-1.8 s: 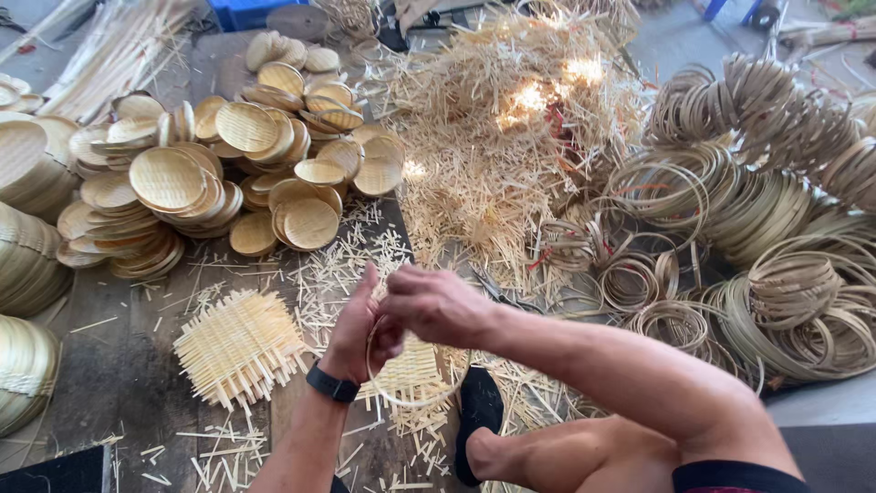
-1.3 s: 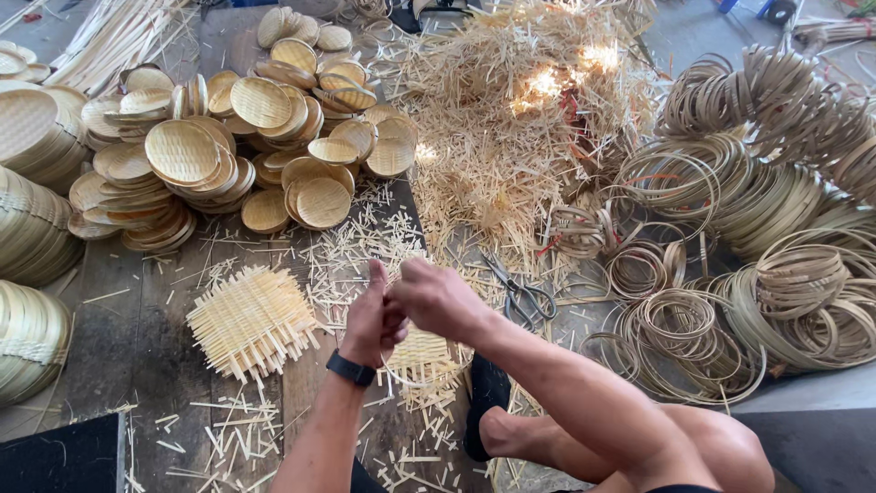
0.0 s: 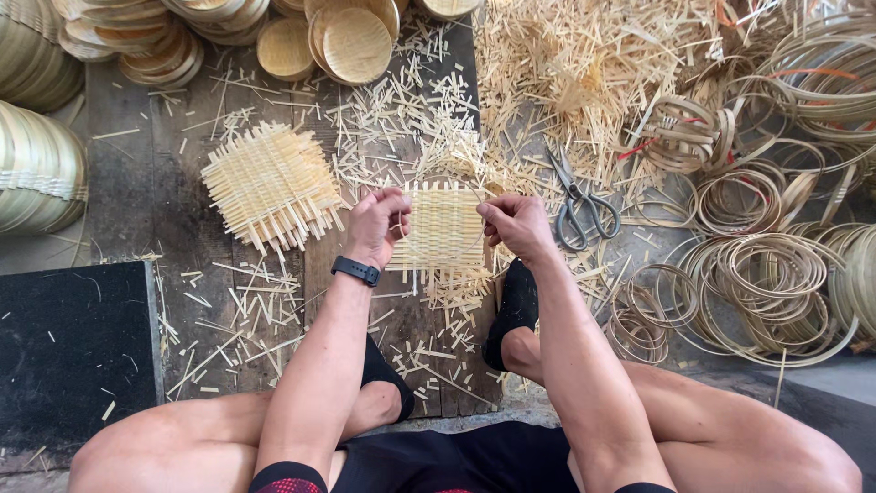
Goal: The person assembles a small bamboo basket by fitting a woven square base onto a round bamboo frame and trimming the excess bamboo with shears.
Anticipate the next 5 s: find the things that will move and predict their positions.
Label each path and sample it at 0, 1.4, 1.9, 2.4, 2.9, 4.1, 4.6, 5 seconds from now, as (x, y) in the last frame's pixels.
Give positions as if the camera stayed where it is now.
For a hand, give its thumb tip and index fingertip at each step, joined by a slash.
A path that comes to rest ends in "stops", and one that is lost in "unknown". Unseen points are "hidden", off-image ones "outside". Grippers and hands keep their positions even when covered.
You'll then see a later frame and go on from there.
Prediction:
thin bamboo ring: (443, 227) (439, 223) (437, 226) (439, 228) (435, 226) (447, 225) (445, 199) (457, 205)
metal shears: (576, 197) (576, 197) (576, 197) (576, 197) (576, 197) (575, 197) (562, 232) (513, 234)
round wooden mold with block handle: hidden hidden hidden hidden hidden (449, 226) (446, 200) (459, 206)
left hand: (404, 201)/(399, 197) (406, 224)/(401, 218) (405, 218)/(400, 218) (440, 193)/(441, 184) (436, 192)/(430, 198) (448, 250)/(445, 212) (456, 213)/(440, 182) (469, 221)/(449, 191)
right hand: (480, 207)/(480, 212) (469, 214)/(474, 210) (468, 220)/(475, 215) (433, 244)/(437, 269) (460, 221)/(461, 232) (566, 240)/(584, 220) (549, 260)/(559, 262) (505, 258)/(536, 254)

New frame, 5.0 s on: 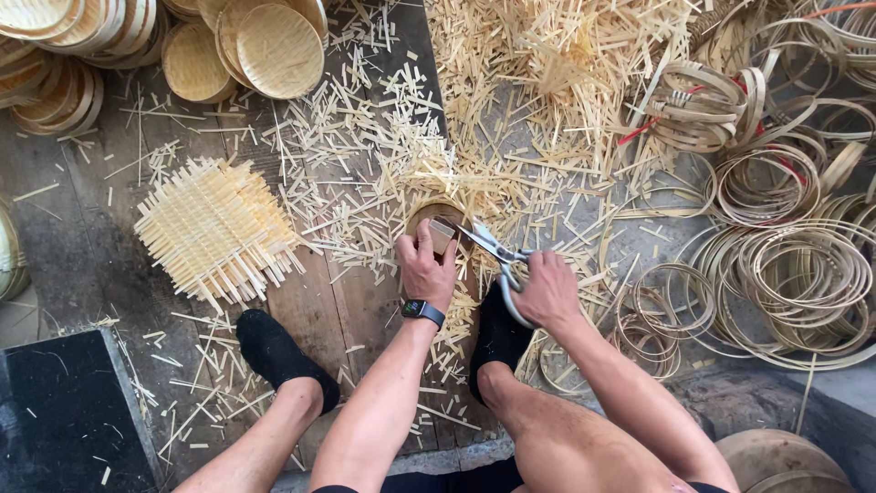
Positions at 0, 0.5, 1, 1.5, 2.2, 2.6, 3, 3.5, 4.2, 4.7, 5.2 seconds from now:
thin bamboo ring: (437, 230) (441, 232) (433, 235) (437, 238) (441, 237) (436, 235) (431, 239) (430, 240) (432, 245) (446, 249) (445, 254)
metal shears: (504, 257) (503, 232) (506, 228) (512, 227) (498, 220) (503, 223) (503, 222) (496, 226) (519, 215) (548, 193) (548, 193)
round wooden mold with block handle: (439, 231) (444, 235) (437, 237) (441, 239) (445, 240) (437, 239) (432, 243) (434, 245) (434, 248) (445, 251) (442, 251)
left hand: (453, 246)/(425, 218) (455, 249)/(434, 216) (444, 254)/(435, 210) (449, 252)/(434, 222) (441, 261)/(459, 234) (445, 259)/(429, 225) (452, 253)/(436, 222) (446, 258)/(434, 232) (433, 260)/(442, 232) (421, 237)/(415, 232) (419, 238)/(415, 238)
right hand: (500, 279)/(537, 268) (525, 243)/(541, 240) (539, 233)/(546, 230) (544, 229)/(554, 226) (511, 236)/(539, 216) (516, 236)/(541, 220) (515, 240)/(542, 217) (514, 244)/(534, 218) (528, 238)/(552, 235) (472, 234)/(473, 236) (471, 233)/(473, 238)

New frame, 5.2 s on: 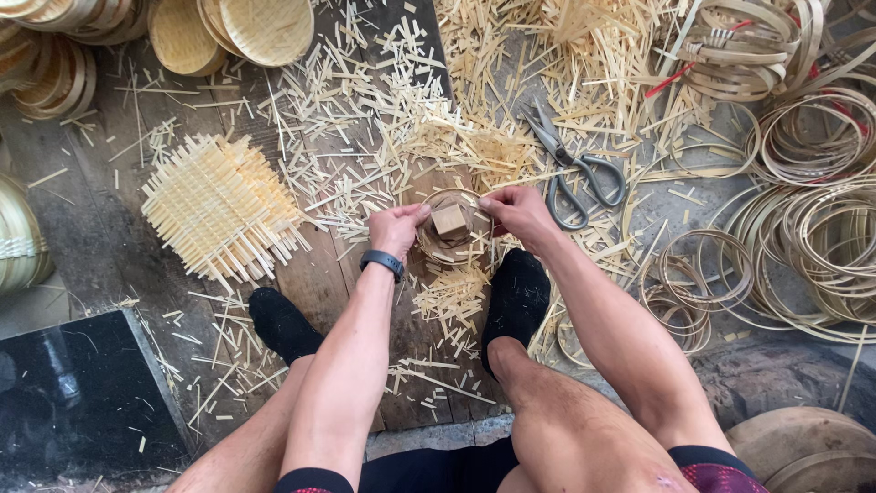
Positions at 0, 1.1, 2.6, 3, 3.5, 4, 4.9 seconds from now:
thin bamboo ring: (454, 225) (450, 242) (415, 248) outside outside stops
woven bamboo base: hidden (452, 241) (415, 248) outside outside stops
round wooden mold with block handle: (450, 222) (450, 263) (469, 230) (469, 233) (429, 222) (434, 214) hidden
woven bamboo base: hidden hidden hidden hidden (210, 203) (219, 196) (423, 213)
left hand: (427, 209)/(424, 208) (442, 252)/(443, 233) (391, 211)/(392, 216) (323, 114)/(363, 122) (382, 223)/(369, 208) (197, 236)/(189, 240) (395, 246)/(390, 243)
right hand: (480, 203)/(483, 207) (469, 239)/(456, 227) (487, 219)/(478, 234) (483, 224)/(478, 236) (454, 221)/(448, 219) (461, 226)/(463, 236) (471, 211)/(474, 209)

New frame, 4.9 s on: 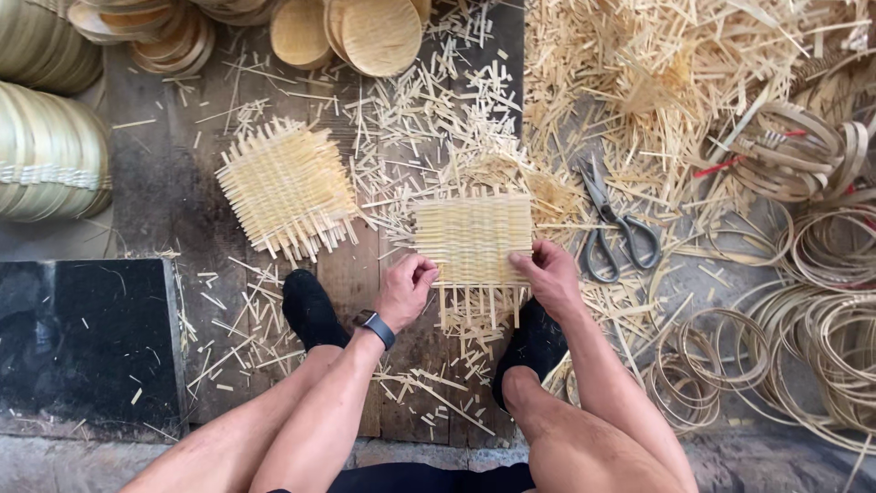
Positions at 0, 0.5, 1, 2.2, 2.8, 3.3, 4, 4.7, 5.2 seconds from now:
thin bamboo ring: hidden hidden hidden (513, 329) (502, 248) (486, 272) (475, 242) (487, 237) (487, 239)
left hand: (438, 268)/(433, 265) (444, 246)/(433, 228) (429, 216)/(394, 196) (494, 211)/(499, 275) (452, 200)/(460, 228) (457, 206)/(449, 231) (426, 198)/(441, 213) (453, 234)/(447, 227) (457, 234)/(449, 228)
right hand: (514, 252)/(516, 251) (509, 257)/(512, 253) (708, 268)/(716, 262) (516, 295)/(513, 270) (571, 233)/(543, 242) (529, 216)/(526, 252) (510, 228)/(507, 224) (520, 233)/(526, 227) (523, 235)/(526, 232)

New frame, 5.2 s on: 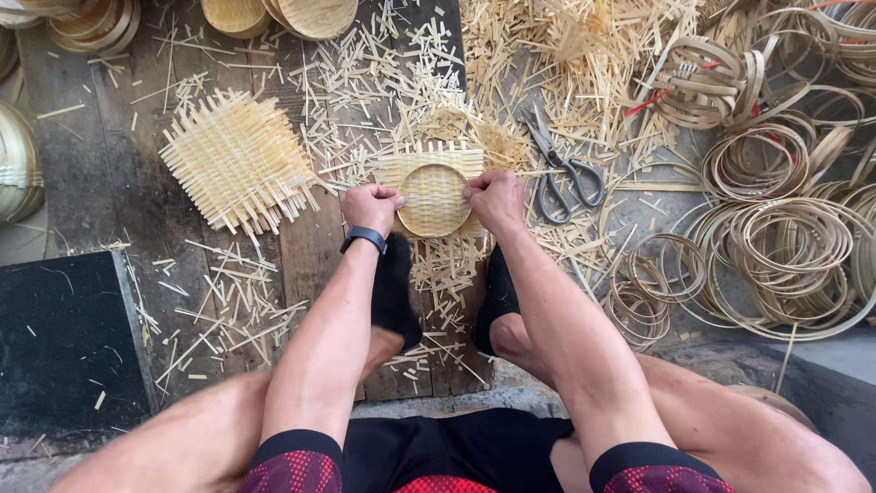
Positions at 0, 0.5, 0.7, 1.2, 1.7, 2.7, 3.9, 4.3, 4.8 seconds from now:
metal shears: (556, 162) (556, 162) (556, 162) (556, 162) (556, 162) (556, 162) (520, 218) (508, 193) (533, 180)
woven bamboo base: (431, 194) (431, 194) (431, 194) (448, 193) (444, 190) (456, 144) hidden hidden hidden
thin bamboo ring: (434, 200) (434, 203) (433, 200) (443, 202) (439, 198) (452, 176) stops
left hand: (403, 199)/(394, 194) (401, 202)/(394, 195) (398, 198)/(392, 192) (444, 169)/(444, 160) (441, 156)/(441, 159) (441, 187)/(445, 175) (461, 189)/(433, 157) (464, 191)/(437, 162) (463, 191)/(429, 168)
right hand: (468, 191)/(471, 188) (466, 196)/(472, 189) (466, 197)/(472, 188) (439, 221)/(432, 246) (449, 212)/(445, 231) (626, 177)/(641, 181) (504, 242)/(539, 229) (513, 213)/(540, 204) (529, 200)/(558, 189)

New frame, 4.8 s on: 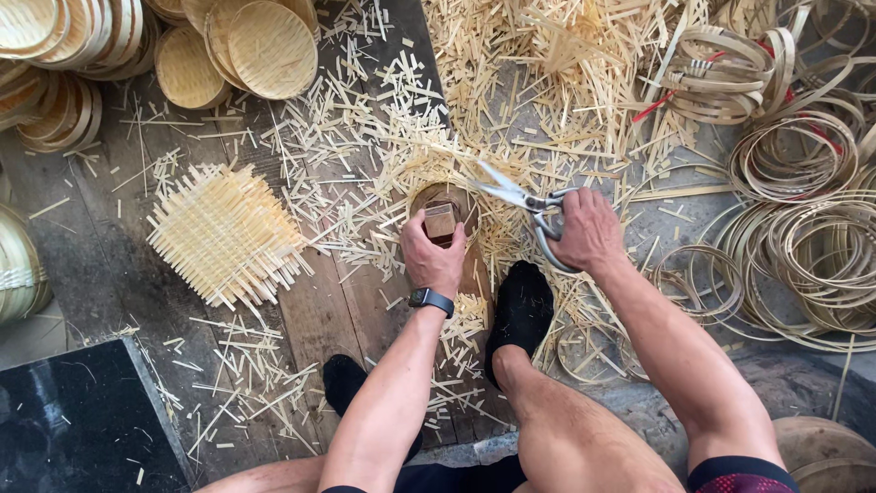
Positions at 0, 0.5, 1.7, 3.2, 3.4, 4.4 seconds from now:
metal shears: (535, 205) (532, 205) (512, 204) (517, 209) (507, 208) (562, 168)
round wooden mold with block handle: (439, 216) (440, 216) (445, 216) (441, 224) (442, 224) (450, 235)
thin bamboo ring: (441, 214) (441, 215) (445, 215) (441, 220) (442, 222) (450, 235)
left hand: (460, 227)/(420, 210) (452, 226)/(428, 197) (454, 232)/(437, 198) (448, 240)/(444, 208) (442, 245)/(450, 210) (453, 225)/(426, 198)

